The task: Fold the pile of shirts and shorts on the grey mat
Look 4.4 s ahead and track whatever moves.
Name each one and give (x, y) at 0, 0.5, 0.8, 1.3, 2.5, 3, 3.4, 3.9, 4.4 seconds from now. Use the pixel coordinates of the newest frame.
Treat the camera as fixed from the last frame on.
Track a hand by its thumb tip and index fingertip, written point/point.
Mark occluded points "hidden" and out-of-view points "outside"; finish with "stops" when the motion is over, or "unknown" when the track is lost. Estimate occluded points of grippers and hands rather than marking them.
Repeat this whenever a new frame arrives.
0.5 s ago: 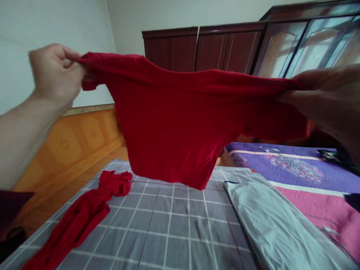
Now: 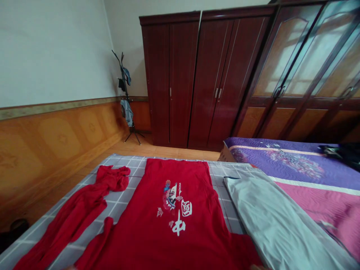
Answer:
red T-shirt with China print: hidden (172, 214) (175, 208) (175, 206) (175, 204) stops

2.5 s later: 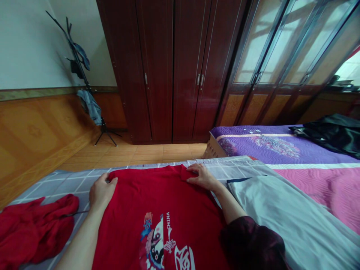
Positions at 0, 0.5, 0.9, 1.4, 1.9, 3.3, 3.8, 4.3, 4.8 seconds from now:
left hand: (115, 177)/(112, 178) (113, 174)/(111, 177) (117, 176)/(113, 176) (115, 177)/(113, 176) (113, 176)/(111, 178) (112, 176)/(111, 179) (107, 171)/(108, 173) (109, 172)/(112, 170) (171, 189)/(173, 179)
right hand: (186, 182)/(184, 172) (200, 162)/(199, 166) (192, 169)/(195, 163) (196, 170)/(196, 173) (208, 164)/(205, 168) (202, 164)/(203, 165) (201, 163)/(201, 164) (201, 164)/(202, 166) (174, 180)/(171, 175)

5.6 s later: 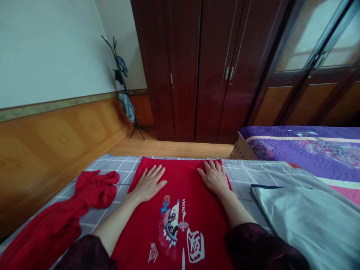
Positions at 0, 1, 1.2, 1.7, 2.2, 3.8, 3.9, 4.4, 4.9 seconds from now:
red T-shirt with China print: (177, 229) (177, 229) (177, 229) (177, 229) (177, 229) (172, 269) (171, 268) outside outside
left hand: (165, 181)/(165, 169) (135, 209)/(140, 191) (135, 207)/(137, 190) stops
right hand: (199, 170)/(205, 163) (190, 172)/(198, 161) (190, 176)/(195, 164) (149, 212)/(152, 189) (211, 194)/(217, 180) unknown

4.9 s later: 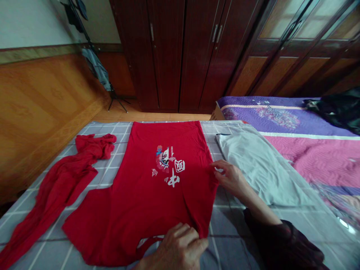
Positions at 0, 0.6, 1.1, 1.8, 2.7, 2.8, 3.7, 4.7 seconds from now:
left hand: (200, 247)/(203, 248) (188, 226)/(204, 218) (188, 213)/(201, 206) (184, 207)/(192, 203) (193, 225)/(198, 226) (193, 226)/(197, 227) (173, 232)/(174, 225) (28, 236)/(25, 230)
right hand: (215, 171)/(208, 167) (212, 170)/(212, 170) (208, 171)/(205, 171) (210, 170)/(203, 168) (207, 171)/(202, 165) (199, 178)/(195, 164) (183, 208)/(175, 188) (134, 244)/(118, 237)

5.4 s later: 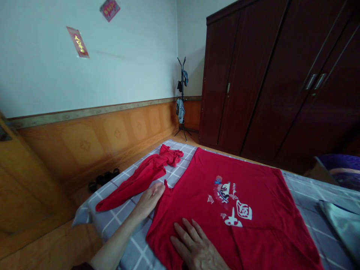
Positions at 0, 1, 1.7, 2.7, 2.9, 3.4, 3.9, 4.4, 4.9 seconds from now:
left hand: (162, 187)/(166, 189) (160, 196)/(160, 195) (155, 186)/(150, 186) (180, 183)/(181, 183) (181, 188)/(180, 187) (182, 189)/(181, 191) (185, 187)/(185, 189) (184, 190)/(183, 189) (180, 187)/(181, 189)
right hand: (179, 260)/(171, 239) outside/(167, 245) outside/(161, 259) outside/(169, 251) outside/(169, 260) (209, 216)/(205, 202) (207, 211)/(209, 207) (215, 212)/(217, 215) (214, 212)/(216, 217)

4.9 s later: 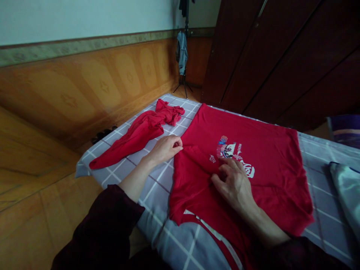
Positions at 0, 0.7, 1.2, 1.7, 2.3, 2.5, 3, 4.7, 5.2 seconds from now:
red T-shirt with China print: (228, 169) (230, 168) (232, 171) (233, 172) (233, 172) (235, 173) (236, 174) (231, 207) (231, 207)
left hand: (180, 148)/(181, 149) (184, 203)/(181, 195) (160, 200)/(171, 198) (197, 172)/(195, 154) (190, 197)/(194, 188) (164, 223)/(177, 225) (162, 222)/(168, 229) (168, 237)/(191, 222) (203, 154)/(203, 139)
right hand: (217, 172)/(217, 176) (215, 169)/(216, 174) (215, 172)/(215, 174) (200, 184)/(198, 168) (224, 220)/(214, 201) outside outside outside (286, 220)/(293, 204)

